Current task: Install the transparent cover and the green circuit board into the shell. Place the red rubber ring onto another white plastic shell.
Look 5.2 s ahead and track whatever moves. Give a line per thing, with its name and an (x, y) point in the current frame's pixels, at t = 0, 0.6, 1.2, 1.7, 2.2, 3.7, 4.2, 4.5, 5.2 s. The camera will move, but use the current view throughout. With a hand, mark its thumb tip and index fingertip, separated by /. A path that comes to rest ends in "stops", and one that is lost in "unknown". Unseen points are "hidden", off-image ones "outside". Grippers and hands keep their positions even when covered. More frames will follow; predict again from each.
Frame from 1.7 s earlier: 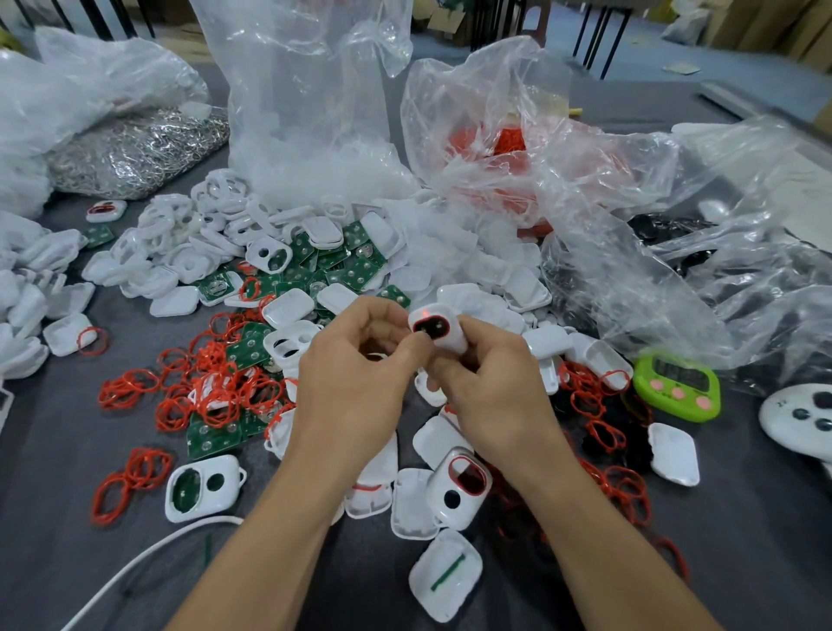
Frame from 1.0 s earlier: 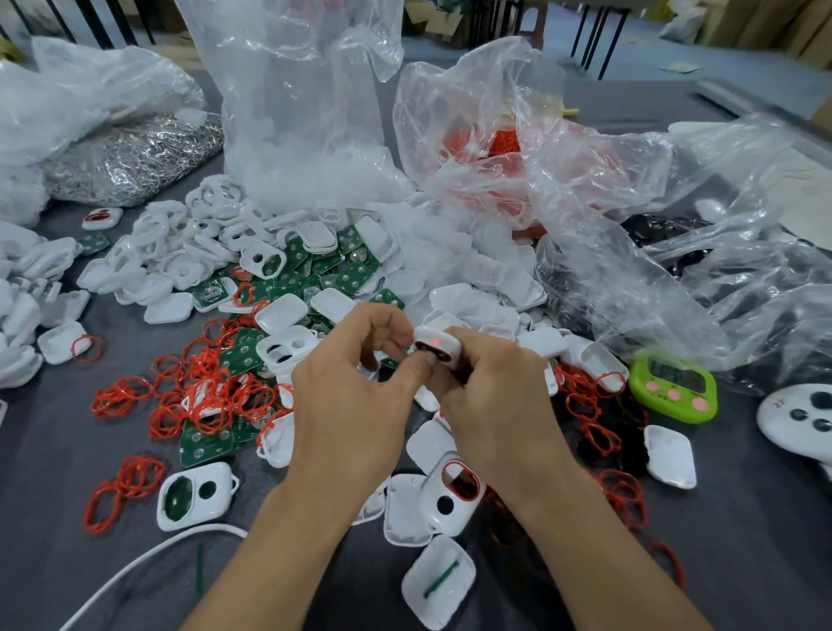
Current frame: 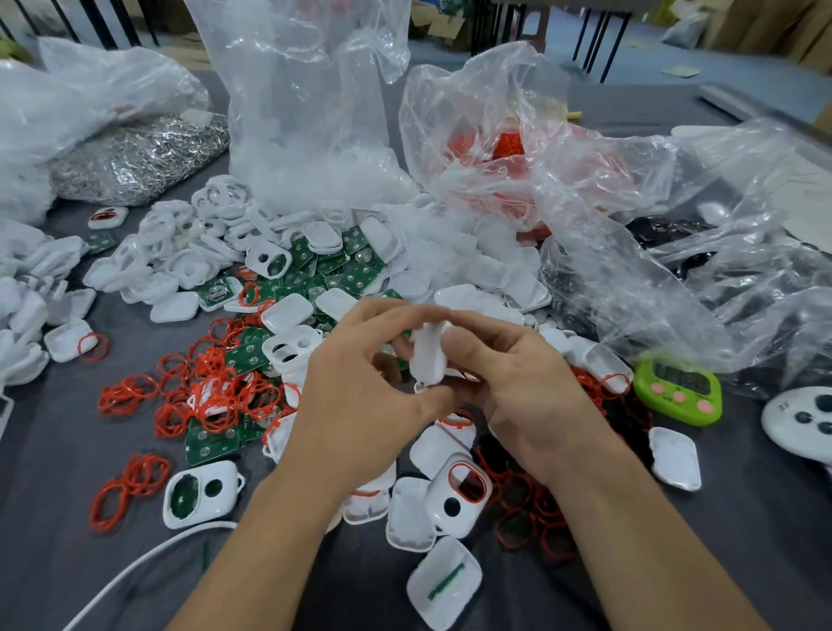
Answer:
white shell assembly with black window and red light: (429, 353) (429, 345) (430, 343) (423, 344) (408, 341) (661, 447) stops
white plastic back cover: hidden hidden hidden hidden hidden (520, 375) (459, 345) (445, 338) (439, 334)
left hand: (456, 394)/(458, 313) (453, 379)/(445, 292) (431, 346)/(424, 319) (427, 364)/(421, 314) (408, 339)/(406, 301) (537, 389)/(545, 342) (467, 360)/(475, 328) (449, 343)/(461, 313) (449, 340)/(458, 314)
right hand: (437, 333)/(416, 320) (443, 355)/(420, 320) (445, 361)/(439, 330) (431, 369)/(426, 340) (412, 368)/(413, 330) (709, 415)/(645, 372) (551, 337)/(527, 334) (576, 287)/(558, 262) (634, 268)/(609, 276)

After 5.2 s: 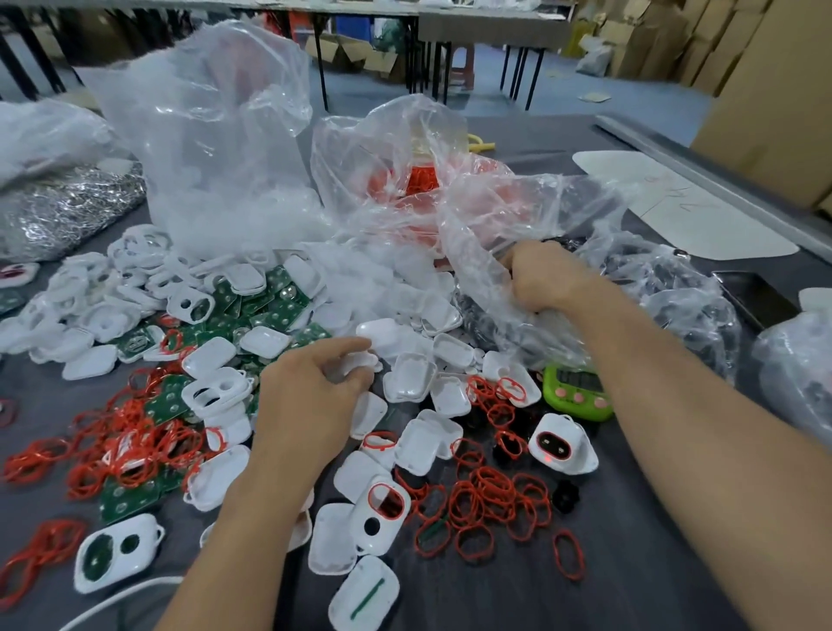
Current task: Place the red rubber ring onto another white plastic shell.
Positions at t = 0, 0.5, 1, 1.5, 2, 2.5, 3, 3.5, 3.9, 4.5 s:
white plastic back cover: (356, 363) (329, 352) (357, 346) (230, 348) (186, 330) (166, 346) (148, 360) stops
white front shell with two holes: hidden hidden hidden hidden hidden (179, 301) (334, 364) (312, 364) (318, 365) (363, 360)
red rubber ring: (380, 441) (380, 441) (380, 441) (380, 441) (380, 441) (380, 441) (380, 441) (377, 384) (375, 339) (384, 331)
left hand: (369, 367)/(373, 343) (325, 360)/(335, 329) (338, 334)/(339, 320) (226, 356)/(224, 322) (169, 321)/(167, 306) (170, 363)/(182, 308) (357, 383)/(363, 315) (301, 347)/(338, 345) (321, 342)/(343, 350) (384, 353)/(388, 322)
right hand: (531, 285)/(513, 293) (387, 359)/(371, 342) (364, 362)/(364, 353) (268, 333)/(253, 316) (291, 330)/(268, 320) (201, 296)/(193, 290) (340, 332)/(335, 342) (375, 427)/(370, 435) (380, 340)/(375, 339) (381, 339)/(366, 336)

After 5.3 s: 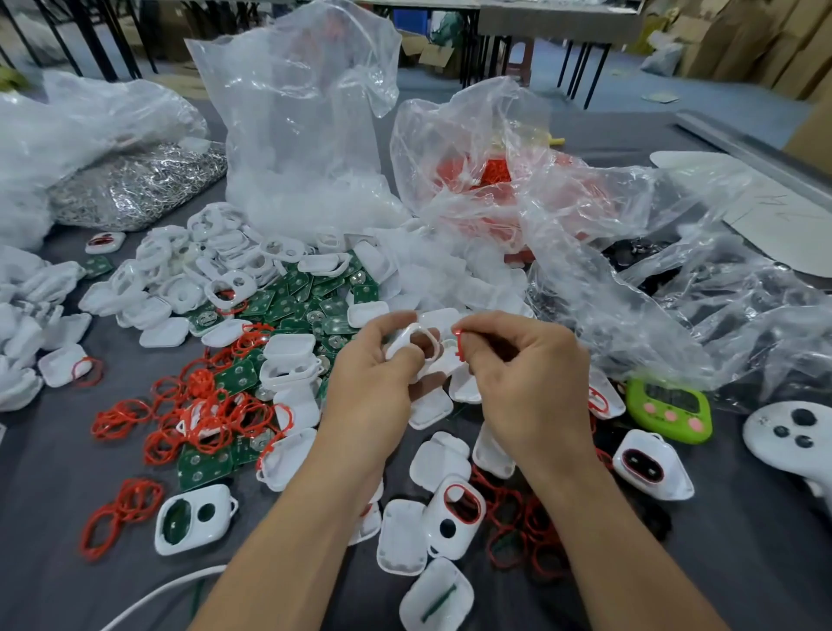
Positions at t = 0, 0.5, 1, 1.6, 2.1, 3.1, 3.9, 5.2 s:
white front shell with two holes: (415, 350) (427, 351) (422, 348) (431, 351) (424, 344) (417, 359) (419, 356) (422, 386)
red rubber ring: (459, 343) (443, 347) (439, 346) (442, 340) (438, 340) hidden hidden (432, 361)
left hand: (418, 346)/(424, 319) (447, 367)/(454, 327) (428, 375)/(447, 322) (446, 359)/(454, 323) (447, 386)/(458, 323) (429, 336)/(434, 317) (424, 341)/(441, 319) (428, 379)/(459, 354)
right hand: (461, 331)/(453, 323) (449, 340)/(447, 334) (435, 342)/(437, 333) (440, 339)/(444, 332) (435, 347)/(436, 332) (433, 350)/(423, 332) (427, 365)/(426, 338) (439, 375)/(433, 367)

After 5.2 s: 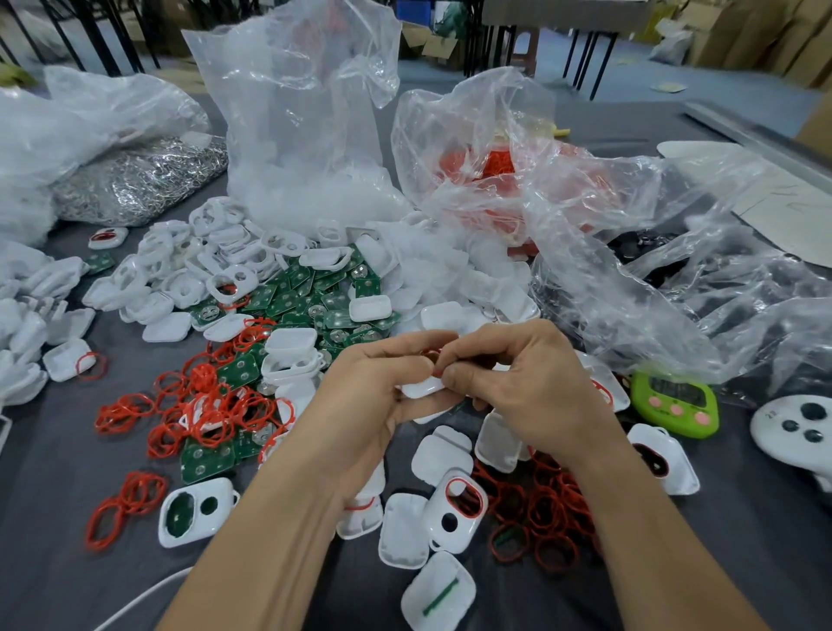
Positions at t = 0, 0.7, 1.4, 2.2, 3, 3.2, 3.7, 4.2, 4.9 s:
white front shell with two holes: (424, 380) (431, 396) (410, 382) (418, 360) (423, 357) (435, 349) (448, 372) (325, 317) (266, 321)
red rubber ring: (434, 355) (439, 378) (420, 382) (430, 361) (438, 356) (447, 346) (449, 374) (376, 351) (268, 317)
left hand: (430, 373)/(461, 348) (440, 398)/(469, 367) (428, 425)/(446, 363) (429, 396)/(462, 374) (443, 380)/(456, 349) (442, 363)/(464, 331) (440, 349)/(455, 336) (336, 297)/(347, 293) (280, 282)/(300, 294)
right hand: (441, 369)/(435, 361) (450, 390)/(442, 385) (435, 399)/(423, 397) (433, 387)/(436, 369) (441, 361)/(438, 331) (467, 336)/(451, 325) (446, 349)/(453, 336) (469, 368)/(456, 368) (375, 311)/(376, 319)

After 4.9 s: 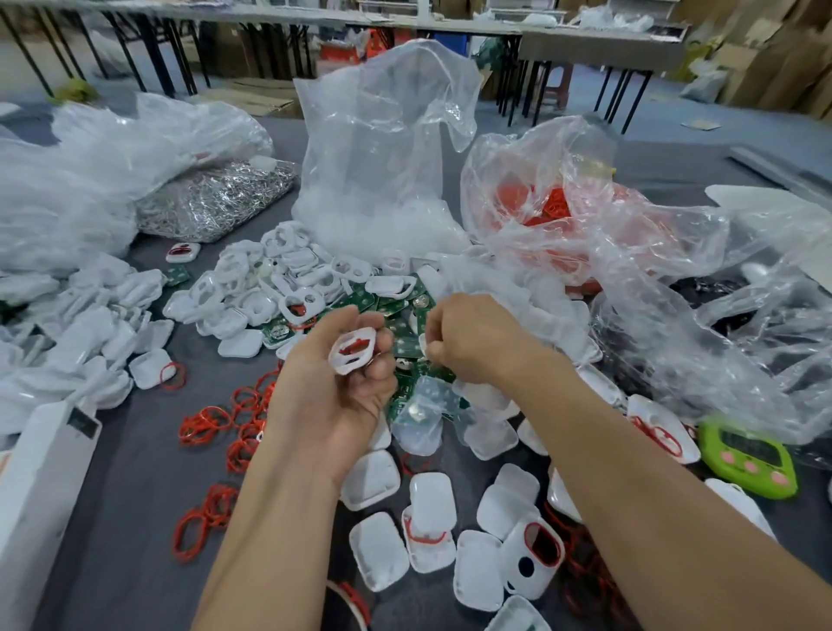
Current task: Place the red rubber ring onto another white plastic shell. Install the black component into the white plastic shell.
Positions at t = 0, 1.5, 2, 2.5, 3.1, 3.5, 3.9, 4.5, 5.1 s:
white front shell with two holes: (352, 350) (464, 390) (473, 392) (492, 407) (492, 396) (518, 390) (512, 389) (519, 386) (512, 382)
red rubber ring: (355, 346) (465, 379) (472, 381) (493, 395) hidden hidden hidden hidden hidden
black oval insert: hidden hidden hidden (530, 362) (500, 385) (518, 376) (518, 378) (516, 373) (529, 370)
left hand: (368, 314)/(385, 326) (461, 330)/(491, 364) (474, 334)/(498, 368) (495, 344)/(527, 384) (482, 364)/(514, 362) (520, 430)/(547, 362) (512, 404)/(527, 355) (523, 404)/(543, 354) (510, 367)/(526, 363)
right hand: (436, 342)/(437, 349) (672, 329)/(669, 339) (668, 317)/(655, 312) (533, 374)/(533, 360) (512, 386)/(517, 376) (527, 370)/(531, 373) (532, 369)/(538, 379) (520, 361)/(519, 372) (509, 355)/(504, 383)

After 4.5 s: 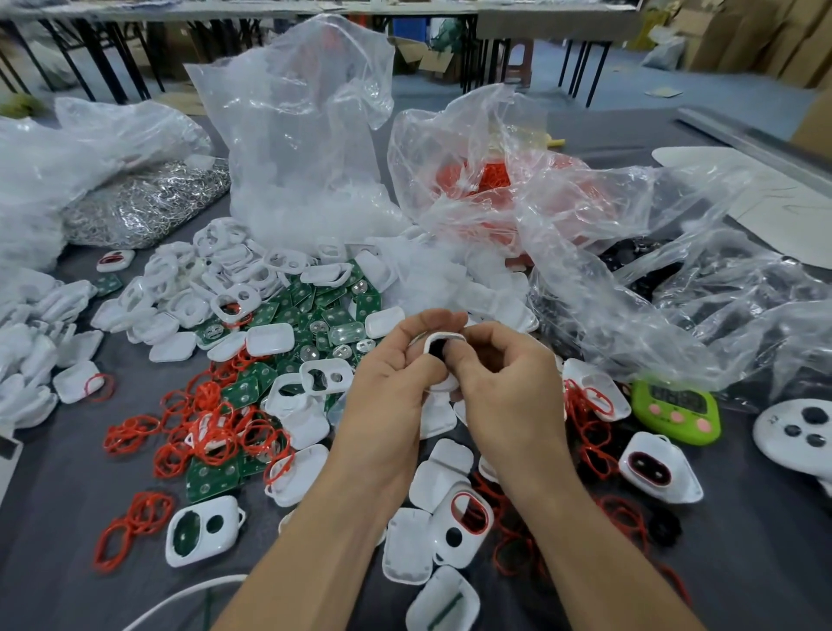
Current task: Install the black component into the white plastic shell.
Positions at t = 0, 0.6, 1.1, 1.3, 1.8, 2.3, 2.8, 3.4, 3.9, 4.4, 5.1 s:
white front shell with two holes: (443, 360) (432, 357) (445, 359) (448, 353) (457, 358) (437, 354) (436, 362) (447, 371) (446, 380) stops
red rubber ring: hidden hidden hidden (456, 344) (459, 347) (437, 346) (437, 354) (437, 362) hidden hidden hidden
black oval insert: (439, 347) (451, 343) (461, 339) (456, 344) (459, 347) (454, 350) (449, 354) (444, 359) (443, 370) (435, 368) (445, 357)
left hand: (450, 379)/(462, 325) (428, 342)/(449, 337) (474, 365)/(467, 306) (451, 363)/(446, 308) (451, 355)/(444, 324) (434, 354)/(435, 331) (435, 357)/(449, 339) (419, 354)/(444, 339) (424, 357)/(446, 348) (424, 378)/(445, 350) (438, 361)/(444, 348)
right hand: (444, 336)/(443, 347) (422, 329)/(426, 359) (461, 347)/(460, 341) (471, 343)/(460, 345) (466, 337)/(452, 338) (456, 349)/(445, 347) (446, 355)/(444, 340) (456, 350)/(453, 348) (448, 356)/(448, 353) (438, 362)/(445, 368) (438, 372)/(446, 369)

